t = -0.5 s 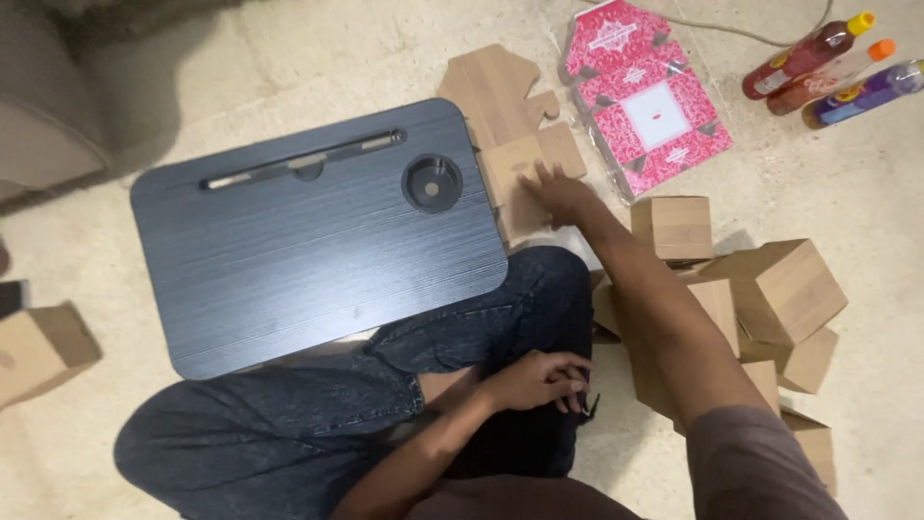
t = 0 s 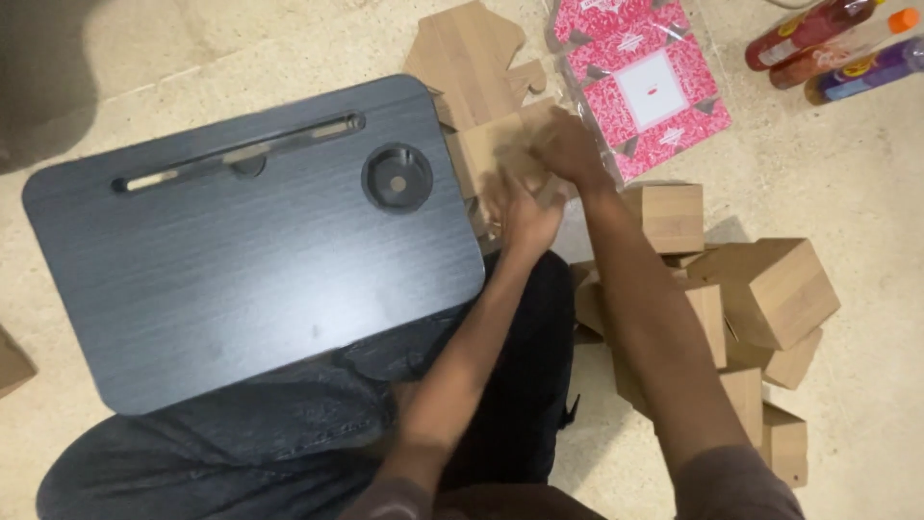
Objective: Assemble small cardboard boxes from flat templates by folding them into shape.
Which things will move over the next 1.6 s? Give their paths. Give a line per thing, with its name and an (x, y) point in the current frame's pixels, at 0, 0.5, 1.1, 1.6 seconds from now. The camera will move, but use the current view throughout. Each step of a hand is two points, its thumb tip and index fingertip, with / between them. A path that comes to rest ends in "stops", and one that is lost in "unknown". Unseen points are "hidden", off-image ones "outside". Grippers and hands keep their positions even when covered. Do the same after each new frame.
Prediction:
flat brown cardboard box template: (491, 121) (501, 125) (513, 112) (549, 82)
left hand: (571, 189)/(503, 164) (474, 209)/(463, 200) (501, 154)/(460, 148) (566, 169)/(517, 136)
right hand: (523, 154)/(547, 108) (542, 138)/(576, 117) (565, 122)/(583, 118) (630, 111)/(617, 116)

